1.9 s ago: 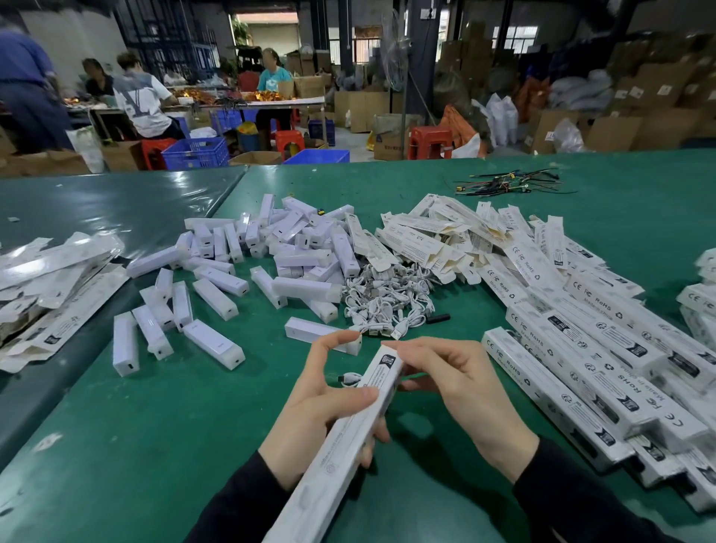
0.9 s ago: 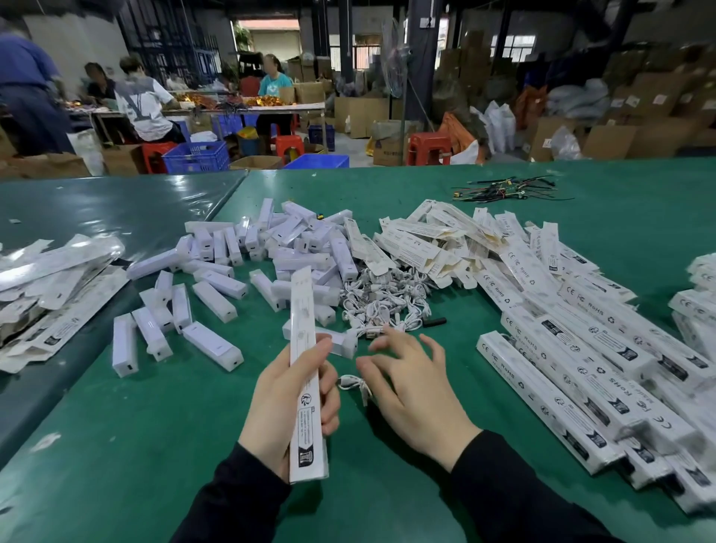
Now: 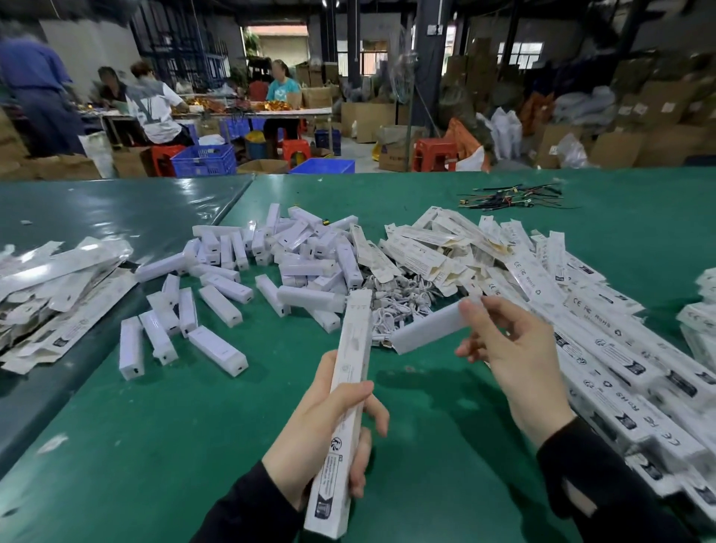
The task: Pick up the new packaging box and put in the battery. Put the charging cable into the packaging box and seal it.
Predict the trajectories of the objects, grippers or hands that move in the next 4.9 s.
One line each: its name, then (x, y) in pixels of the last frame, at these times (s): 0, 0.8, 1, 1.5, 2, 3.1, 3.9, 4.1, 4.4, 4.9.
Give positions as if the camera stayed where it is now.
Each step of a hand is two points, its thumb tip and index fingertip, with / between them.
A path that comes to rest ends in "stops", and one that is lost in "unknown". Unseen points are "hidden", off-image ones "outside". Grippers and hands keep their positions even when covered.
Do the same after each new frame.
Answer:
long white printed packaging box: (342, 412) (360, 444) (358, 445) (353, 451) (354, 448) (354, 467) (313, 432) (313, 431) (325, 443) (319, 440)
white rectangular battery: (434, 326) (458, 315) (450, 326) (443, 330) (439, 337) hidden hidden hidden hidden hidden
coiled white charging cable: (357, 392) (357, 392) (357, 392) (357, 392) (357, 392) (357, 392) (422, 428) (416, 424) (392, 414) (375, 405)
left hand: (377, 387)/(382, 363) (403, 416)/(389, 398) (399, 389)/(400, 370) (389, 397)/(407, 382) (402, 422)/(413, 367) (406, 412)/(394, 361) (343, 372)/(337, 372) (344, 375)/(336, 375) (369, 398)/(353, 389) (372, 421)/(351, 390)
right hand: (466, 300)/(458, 303) (473, 297)/(457, 295) (456, 308)/(448, 317) (448, 310)/(443, 322) (430, 319)/(422, 329) (390, 357)/(374, 390) (409, 370)/(395, 380) (410, 445)/(396, 387) (402, 429)/(396, 402) (372, 430)/(388, 408)

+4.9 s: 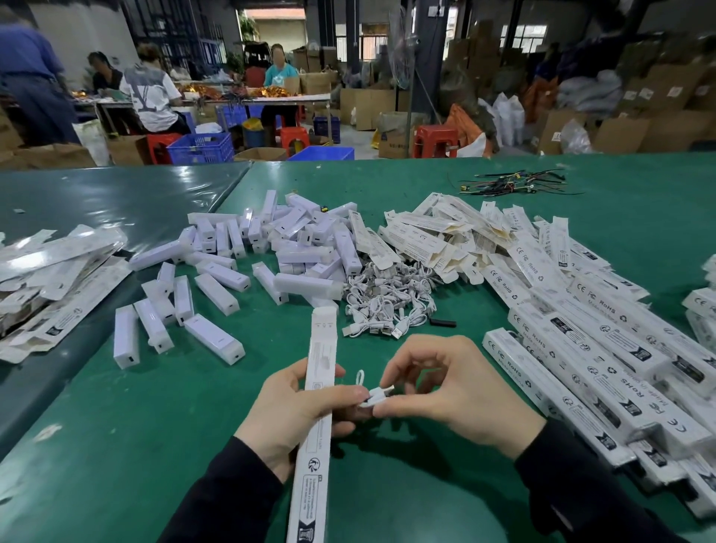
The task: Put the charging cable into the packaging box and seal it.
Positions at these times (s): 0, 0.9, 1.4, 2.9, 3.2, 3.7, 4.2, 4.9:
long white printed packaging box: (315, 428) (336, 448) (353, 457) (349, 440) (360, 438) (357, 431) (384, 445) (382, 454)
coiled white charging cable: (371, 392) (397, 358) (394, 373) hidden hidden hidden hidden hidden
left hand: (370, 408)/(349, 378) (398, 458)/(389, 437) (411, 478)/(403, 454) (403, 415)/(378, 356) (393, 389)/(372, 349) (404, 402)/(386, 332) (417, 423)/(404, 358) (415, 415)/(405, 372)
right hand: (369, 418)/(386, 396) (396, 363)/(393, 354) (391, 377)/(390, 376) (386, 363)/(378, 354) (376, 364)/(364, 352) (388, 341)/(387, 333) (395, 355)/(378, 320) (398, 333)/(359, 352)

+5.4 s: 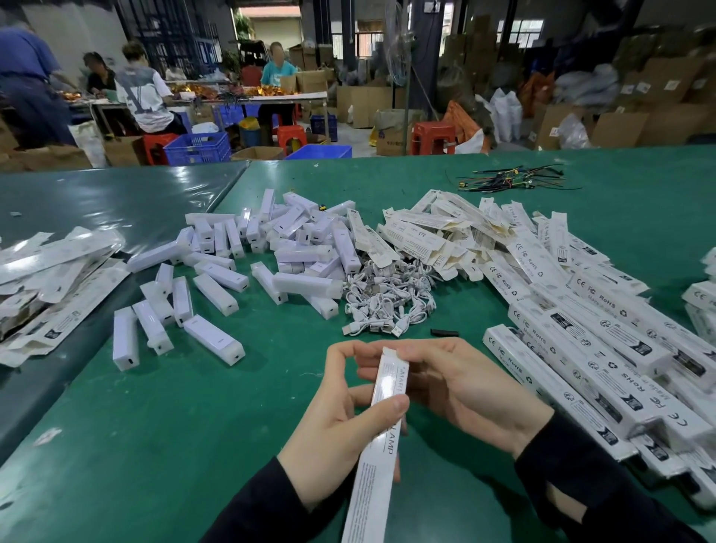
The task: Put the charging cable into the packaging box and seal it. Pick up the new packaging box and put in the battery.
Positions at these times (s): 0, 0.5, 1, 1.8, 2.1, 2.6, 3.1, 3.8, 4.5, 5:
long white printed packaging box: (378, 450) (357, 454) (352, 446) (571, 278) (594, 300) (607, 324) stops
long white printed packaging box: hidden hidden hidden hidden hidden (411, 238) (419, 251) (292, 322) (386, 418) (385, 423)
left hand: (414, 401)/(379, 356) (399, 399)/(381, 358) (386, 375)/(366, 342) (327, 342)/(337, 333) (315, 344)/(328, 340) (299, 351)/(309, 346) (306, 349)/(303, 342) (274, 311)/(303, 296) (403, 405)/(380, 335) (401, 399)/(382, 331)
right hand: (392, 353)/(362, 350) (402, 359)/(371, 359) (385, 340)/(351, 343) (576, 317)/(579, 271) (599, 337)/(600, 315) (429, 263)/(432, 229) (456, 263)/(450, 249) (369, 396)/(352, 370) (387, 358)/(398, 308) (393, 353)/(397, 301)

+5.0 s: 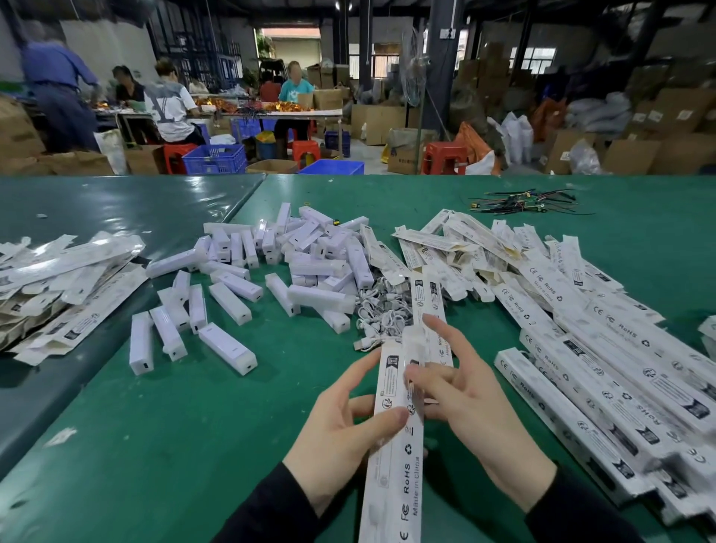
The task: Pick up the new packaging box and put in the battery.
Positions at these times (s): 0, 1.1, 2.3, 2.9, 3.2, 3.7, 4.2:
long white printed packaging box: (396, 442) (395, 451) (397, 470) (392, 467) (398, 465) (391, 466) (383, 464)
left hand: (413, 418)/(395, 349) (405, 403)/(400, 368) (441, 447)/(417, 397) (429, 436)/(408, 397) (433, 444)/(402, 396) (426, 440)/(388, 398) (417, 429)/(380, 384)
right hand: (406, 371)/(411, 319) (396, 384)/(399, 353) (404, 376)/(388, 385) (399, 378)/(390, 387) (396, 380)/(386, 386) (399, 383)/(387, 387) (396, 384)/(376, 388)

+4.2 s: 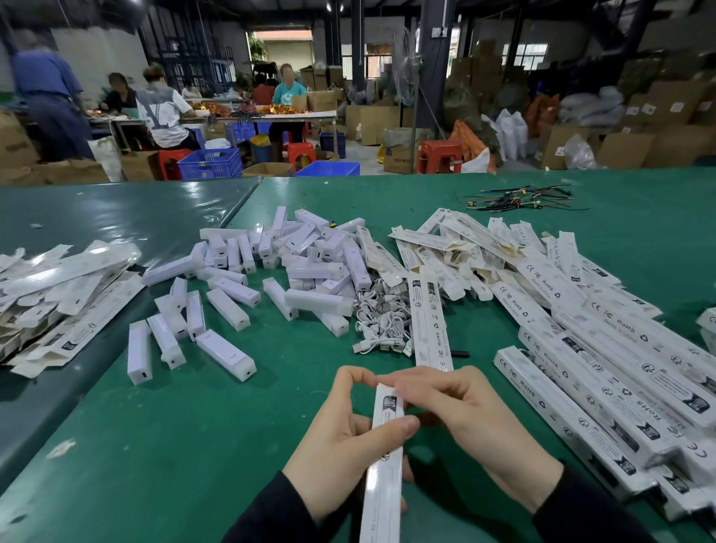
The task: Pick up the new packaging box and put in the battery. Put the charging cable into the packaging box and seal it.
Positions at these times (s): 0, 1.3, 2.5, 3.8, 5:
long white printed packaging box: (384, 468) (327, 399) (381, 451) (334, 412) (316, 394)
flat white printed packaging box: (430, 322) (430, 322) (430, 322) (438, 317) (449, 328)
white rectangular battery: (319, 302) (365, 294) (457, 336) hidden hidden
left hand: (417, 432)/(379, 387) (320, 347)/(365, 356) (405, 478)/(422, 396) (327, 351)/(318, 336) (372, 375)/(338, 342)
right hand: (395, 386)/(375, 391) (374, 288)/(375, 272) (485, 303)/(479, 314) (411, 358)/(409, 347) (385, 372)/(376, 362)

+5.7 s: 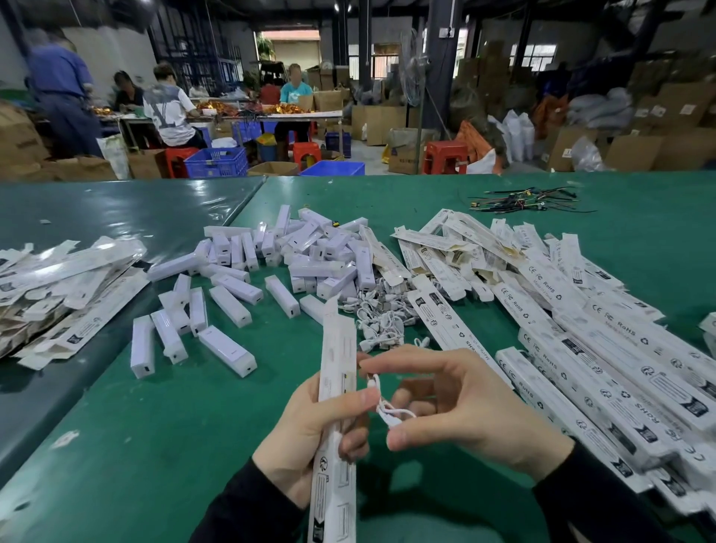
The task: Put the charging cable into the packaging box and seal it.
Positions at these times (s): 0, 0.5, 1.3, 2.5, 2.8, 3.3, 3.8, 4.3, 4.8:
long white printed packaging box: (336, 428) (356, 442) (341, 438) (335, 431) (337, 430) (365, 452) (359, 452) (372, 457) (377, 463)
coiled white charging cable: (386, 405) (423, 341) (389, 423) (368, 385) (402, 352) (409, 347) (418, 386) (425, 386) (433, 415)
left hand: (389, 416)/(382, 378) (414, 451)/(417, 431) (408, 419)/(381, 408) (367, 378)/(364, 389) (390, 401)/(367, 393) (428, 477)/(404, 473) (419, 444)/(412, 442) (425, 448)/(421, 446) (426, 455)/(413, 408)
right hand: (386, 449)/(360, 375) (428, 340)/(422, 325) (397, 387)/(391, 385) (369, 400)/(370, 363) (402, 354)/(403, 326) (413, 352)/(400, 327) (417, 377)/(398, 353) (418, 375)/(401, 355) (415, 407)/(408, 388)

